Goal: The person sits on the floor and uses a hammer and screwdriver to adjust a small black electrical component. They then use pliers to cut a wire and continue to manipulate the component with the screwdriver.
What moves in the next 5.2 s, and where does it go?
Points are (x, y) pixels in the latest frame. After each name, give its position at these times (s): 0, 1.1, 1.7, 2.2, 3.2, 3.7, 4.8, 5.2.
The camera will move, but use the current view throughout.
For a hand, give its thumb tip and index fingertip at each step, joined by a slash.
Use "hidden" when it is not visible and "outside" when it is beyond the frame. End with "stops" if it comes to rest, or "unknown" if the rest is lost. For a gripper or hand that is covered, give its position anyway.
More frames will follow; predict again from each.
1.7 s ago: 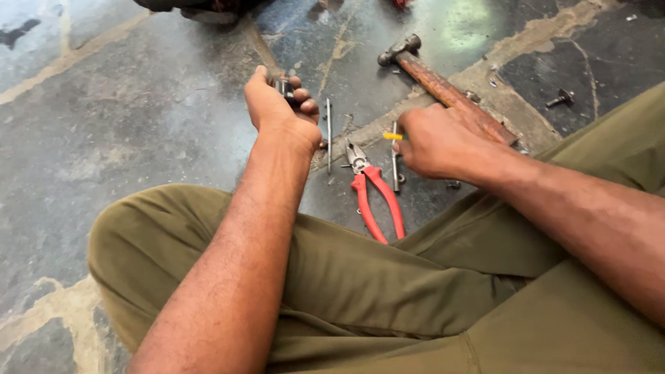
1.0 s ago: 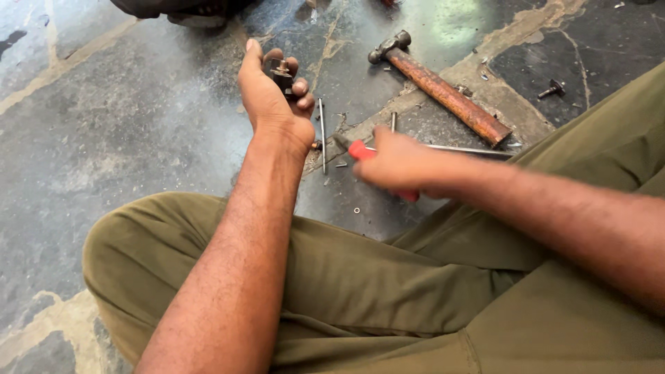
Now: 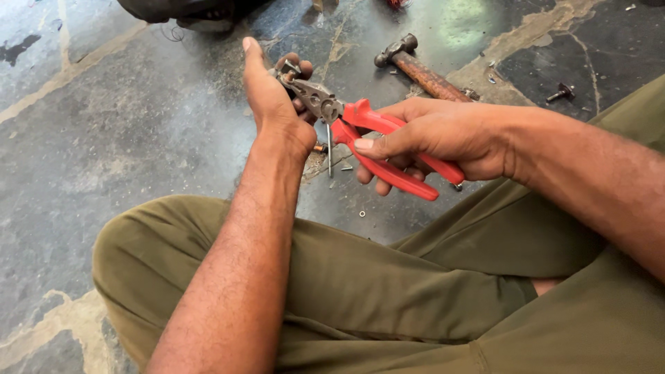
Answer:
small black electrical component: (287, 75) (294, 74) (290, 72) (292, 73) (287, 83) (362, 112) (361, 109) (357, 95)
red-handled pliers: (359, 125) (360, 132) (355, 135) (356, 134) (388, 175) (396, 183) stops
left hand: (244, 41)/(291, 59) (281, 56)/(298, 58) (274, 62)/(285, 60) (275, 65)/(288, 61) (277, 53)/(285, 66) (336, 37)/(371, 113) (359, 45)/(373, 111) (350, 33)/(363, 110)
right hand: (360, 146)/(355, 156) (347, 162)/(357, 175) (346, 162)/(360, 175) (343, 161)/(359, 176) (387, 192)/(398, 152) (368, 105)/(370, 91) (376, 99)/(387, 89) (377, 89)/(378, 84)

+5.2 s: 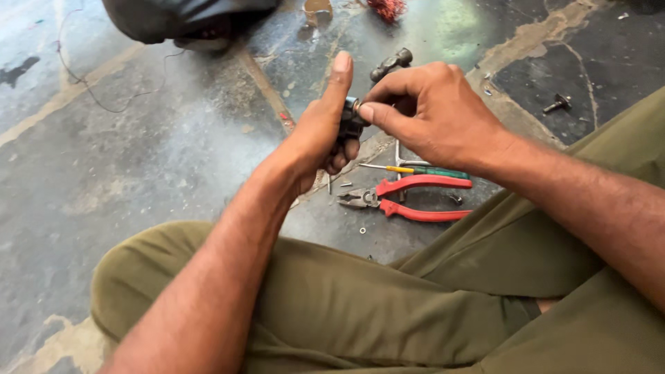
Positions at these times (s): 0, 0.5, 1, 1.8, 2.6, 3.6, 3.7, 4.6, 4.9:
small black electrical component: (351, 118) (359, 111) (294, 96) (296, 93) (309, 99) (330, 101) (325, 99) (324, 105) (339, 106)
green and yellow screwdriver: (418, 170) (418, 170) (418, 170) (407, 159) (373, 117) (383, 107) (384, 109) (355, 119) (366, 109)
left hand: (341, 59)/(359, 132) (348, 66)/(378, 109) (278, 74)/(299, 77) (279, 68)/(305, 83) (289, 69)/(306, 77) (332, 68)/(330, 69) (318, 58)/(332, 76) (296, 56)/(319, 88) (342, 66)/(344, 87)
right hand: (371, 113)/(372, 106) (378, 101)/(384, 87) (394, 211)/(413, 158) (428, 163)/(428, 157) (364, 130)/(355, 102) (378, 118)/(369, 98) (378, 121)/(373, 101) (357, 130)/(347, 106) (370, 113)/(355, 99)

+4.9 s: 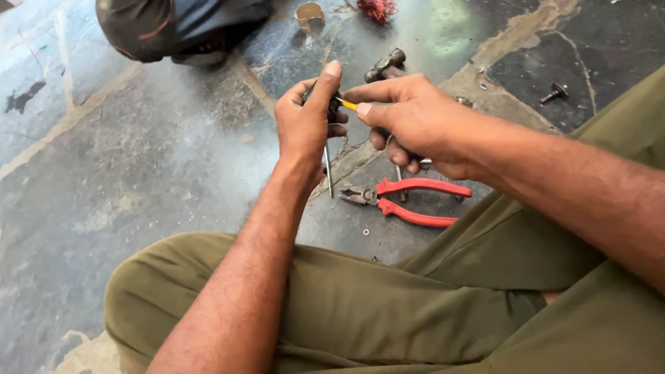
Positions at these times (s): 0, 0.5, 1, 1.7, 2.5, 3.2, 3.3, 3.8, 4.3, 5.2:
small black electrical component: (331, 107) (307, 100) (297, 103) (298, 101) (295, 100) (297, 101) (298, 98) (300, 102) (294, 104) (292, 98)
green and yellow screwdriver: (357, 108) (351, 111) (351, 112) (353, 113) (340, 110) (346, 112) (346, 109) (331, 111) (336, 93) (352, 101)
left hand: (331, 68)/(335, 88) (284, 55)/(314, 85) (265, 55)/(296, 84) (259, 57)/(297, 82) (252, 61)/(293, 82) (257, 57)/(295, 81) (259, 57)/(296, 82) (266, 61)/(296, 85) (249, 63)/(290, 87) (285, 71)/(299, 76)
right hand: (362, 112)/(347, 99) (358, 107)/(337, 97) (360, 112)/(336, 97) (357, 115)/(336, 97) (367, 135)/(337, 107) (349, 118)/(333, 96) (352, 117)/(332, 97) (351, 135)/(337, 116) (354, 116)/(339, 89) (358, 106)/(338, 92)

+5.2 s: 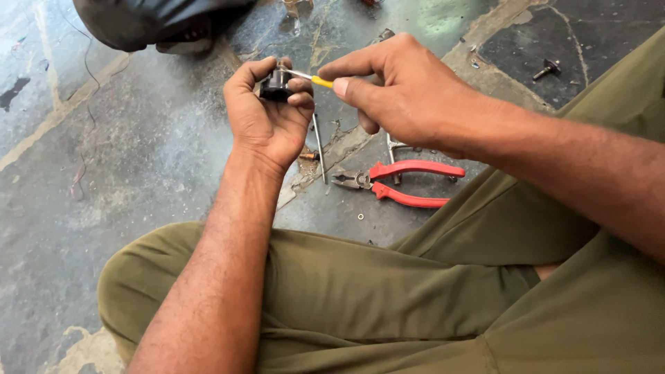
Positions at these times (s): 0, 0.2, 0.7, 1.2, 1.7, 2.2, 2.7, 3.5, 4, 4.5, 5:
small black electrical component: (275, 85) (273, 84) (273, 84) (272, 94) (272, 93) (270, 90) (272, 86) (285, 75) (294, 66) (293, 77) (282, 77)
green and yellow screwdriver: (334, 84) (333, 84) (318, 88) (325, 99) (323, 101) (328, 105) (328, 93) (338, 74) (355, 71) (352, 66) (344, 74)
left hand: (266, 57)/(282, 62) (264, 63)/(280, 60) (267, 64)/(273, 70) (261, 70)/(274, 76) (259, 71)/(271, 78) (256, 70)/(268, 75) (259, 64)/(272, 70) (276, 61)/(275, 52) (309, 54)/(292, 48) (284, 52)/(282, 55) (270, 52)/(280, 59)
right hand: (339, 89)/(320, 76) (340, 86)/(322, 76) (343, 113)/(326, 88) (329, 102)/(306, 91) (326, 101)/(297, 109) (338, 99)/(310, 111) (324, 94)/(305, 74) (343, 78)/(322, 64) (352, 76)/(341, 56) (338, 77)/(324, 50) (349, 80)/(333, 63)

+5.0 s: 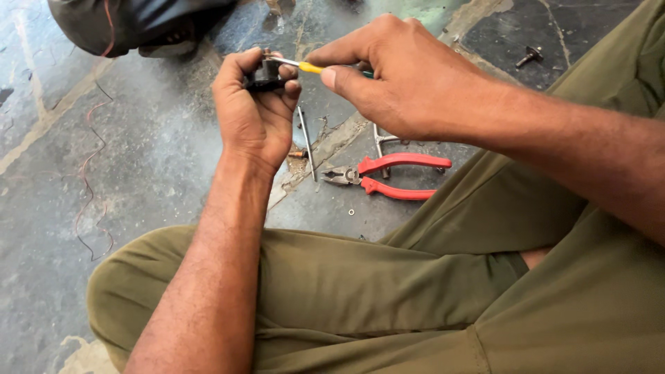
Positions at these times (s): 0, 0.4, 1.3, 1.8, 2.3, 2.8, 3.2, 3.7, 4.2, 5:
small black electrical component: (265, 76) (271, 78) (270, 78) (285, 80) (284, 71) (280, 75) (278, 71) (277, 77) (266, 75) (268, 74)
green and yellow screwdriver: (325, 71) (324, 78) (326, 72) (330, 76) (317, 74) (321, 75) (321, 80) (331, 89) (329, 85) (317, 85)
left hand: (251, 51)/(262, 57) (260, 50)/(264, 59) (258, 53)/(268, 54) (265, 50)/(283, 44) (267, 46)/(295, 48) (259, 50)/(283, 48) (257, 46)/(281, 46) (253, 47)/(279, 48) (242, 46)/(271, 44) (241, 45)/(264, 41)
right hand: (330, 77)/(314, 60) (330, 80)/(304, 82) (332, 77)/(320, 71) (337, 79)/(332, 73) (330, 67)/(325, 72) (334, 73)/(330, 93) (326, 75)/(316, 96) (336, 70)/(317, 100) (331, 65)/(304, 98) (326, 87)/(324, 102)

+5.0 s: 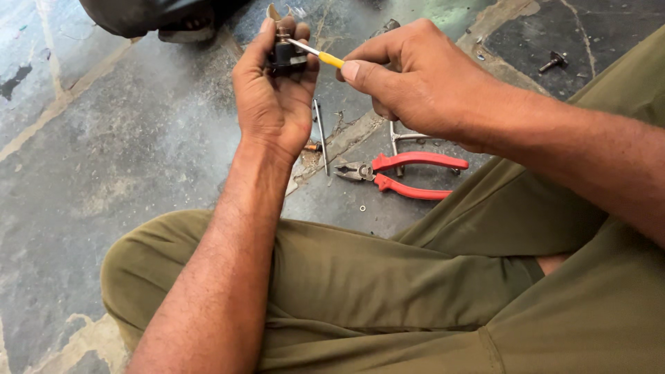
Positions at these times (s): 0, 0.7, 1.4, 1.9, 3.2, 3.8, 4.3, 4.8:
small black electrical component: (287, 57) (295, 62) (281, 79) (273, 82) (273, 81) (283, 80) (274, 68) (273, 65)
red-handled pliers: (393, 173) (393, 173) (393, 173) (384, 182) (334, 133) (342, 128) (346, 127) (340, 126)
green and yellow screwdriver: (344, 65) (351, 72) (374, 120) (356, 224) stops
left hand: (262, 25)/(285, 23) (276, 21)/(288, 32) (260, 44)/(272, 59) (244, 49)/(264, 63) (250, 41)/(274, 54) (257, 39)/(284, 57) (241, 37)/(275, 50) (241, 33)/(279, 47)
right hand: (348, 72)/(345, 87) (335, 80)/(329, 80) (367, 135)/(375, 120) (405, 220)/(386, 156) (336, 147)/(342, 167) (336, 141)/(330, 165) (333, 154)/(352, 165) (330, 155)/(341, 168)

